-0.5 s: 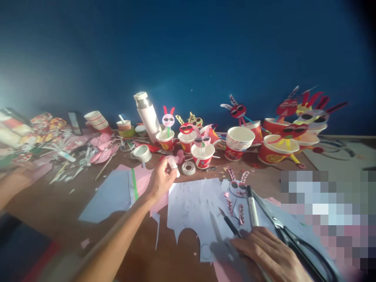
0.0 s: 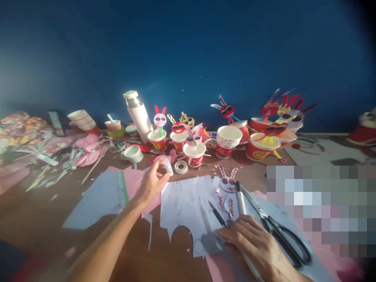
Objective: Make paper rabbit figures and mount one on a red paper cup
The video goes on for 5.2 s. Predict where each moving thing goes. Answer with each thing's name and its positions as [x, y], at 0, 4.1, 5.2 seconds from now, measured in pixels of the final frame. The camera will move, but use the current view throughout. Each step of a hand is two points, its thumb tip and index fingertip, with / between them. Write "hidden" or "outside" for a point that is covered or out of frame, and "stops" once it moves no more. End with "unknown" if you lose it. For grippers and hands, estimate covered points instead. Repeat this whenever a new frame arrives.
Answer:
clear pen with black grip: [235, 244] [225, 211] [225, 211]
black-handled scissors: [269, 222] [264, 214] hidden
pale lavender paper sheet with cut-outs: [188, 206] [105, 165] [142, 167]
left hand: [169, 173]/[165, 160] [153, 189]/[154, 208] [154, 175]/[156, 185]
right hand: [236, 241]/[222, 241] [275, 225]/[273, 220] unknown

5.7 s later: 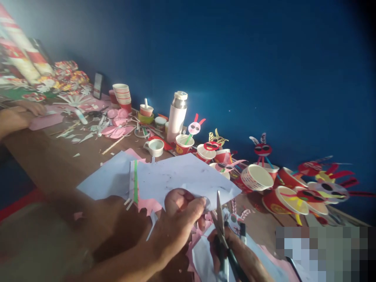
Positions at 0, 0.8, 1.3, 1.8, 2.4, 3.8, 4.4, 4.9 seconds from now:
pale lavender paper sheet with cut-outs: [183, 179] [193, 185] [193, 184] [194, 185] [196, 184] [198, 182] [189, 185] [188, 184]
left hand: [202, 199]/[201, 208] [207, 209]/[210, 228] [206, 205]/[211, 221] [202, 206]/[206, 220] [203, 206]/[203, 220] [210, 211]/[205, 215] [202, 213]/[202, 220] [204, 212]/[205, 221]
right hand: [215, 235]/[209, 248] [235, 273]/[210, 247] [236, 269]/[210, 249] [235, 269]/[213, 252] [232, 273]/[214, 254] [225, 262]/[212, 246] [223, 266]/[208, 252] [221, 265]/[209, 253]

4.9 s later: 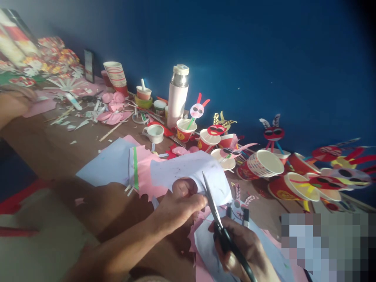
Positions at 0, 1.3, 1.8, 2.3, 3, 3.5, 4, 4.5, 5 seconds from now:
small white glue stick: hidden hidden [192, 165] [192, 165] [192, 165] [190, 162] [188, 239] [193, 249] [192, 261]
black-handled scissors: [219, 222] [246, 248] [262, 240] [267, 240] [258, 244] [264, 249] stops
pale lavender paper sheet with cut-outs: [189, 171] [190, 196] [189, 210] [189, 206] stops
left hand: [206, 200]/[208, 209] [191, 226]/[181, 232] [183, 231]/[172, 238] [168, 236]/[160, 247] [176, 197]/[174, 201] [193, 168]/[191, 165] [189, 247]/[192, 239] [190, 252]/[198, 246] [188, 258]/[199, 255]
right hand: [225, 255]/[211, 239] [260, 275]/[255, 249] [276, 266]/[271, 245] [274, 261]/[278, 243] [263, 249]/[269, 254] [231, 240]/[240, 247] [232, 240]/[239, 248] [208, 277]/[199, 267] [204, 272]/[195, 264]

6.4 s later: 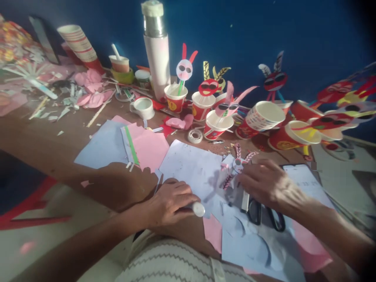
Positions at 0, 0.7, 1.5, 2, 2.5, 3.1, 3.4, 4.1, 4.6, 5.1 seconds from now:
small white glue stick: [197, 209] [198, 211] [192, 200] [192, 195] [198, 208] stops
clear pen with black grip: hidden [209, 169] [200, 170] [206, 172] [217, 195] [235, 235] [233, 241] [224, 255] [236, 244] [233, 203]
left hand: [196, 211]/[198, 203] [196, 211]/[198, 203] [190, 210]/[190, 213] [192, 210]/[198, 206] [195, 210]/[199, 202] stops
right hand: [245, 178]/[241, 182] [203, 177]/[201, 178] [196, 175]/[193, 176] [198, 174]/[198, 183] unknown

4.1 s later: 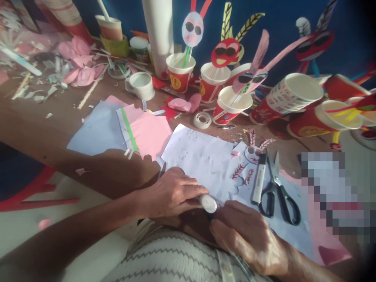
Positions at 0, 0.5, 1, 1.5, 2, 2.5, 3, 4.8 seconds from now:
clear pen with black grip: [236, 255] [252, 244] [249, 198] [217, 164] [211, 161] [284, 226] [309, 233] [212, 238]
left hand: [205, 205]/[207, 194] [203, 203]/[207, 194] [204, 204]/[207, 195] [204, 208]/[206, 196] [203, 207]/[206, 195] [204, 206]/[206, 195] [205, 206]/[206, 199] [210, 207]/[206, 206]
right hand: [219, 228]/[214, 232] [227, 219]/[222, 225] [227, 195]/[224, 195] [204, 177]/[210, 186] [202, 172]/[208, 182] [263, 219]/[253, 214] [262, 236]/[253, 222] [231, 267]/[210, 257]

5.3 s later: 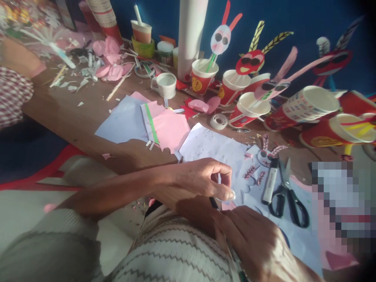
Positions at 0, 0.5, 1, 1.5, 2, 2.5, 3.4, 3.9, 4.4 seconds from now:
clear pen with black grip: [229, 244] [222, 238] [203, 228] [219, 241] [254, 239] [263, 210] [263, 206] [259, 188] [253, 179]
right hand: [229, 231]/[210, 214] [217, 225]/[207, 210] [215, 218]/[204, 221] [220, 225]/[210, 224] [241, 221]/[230, 210] [245, 203]/[235, 200] [251, 202]/[241, 202] [249, 186]/[242, 192] [244, 177]/[243, 185]

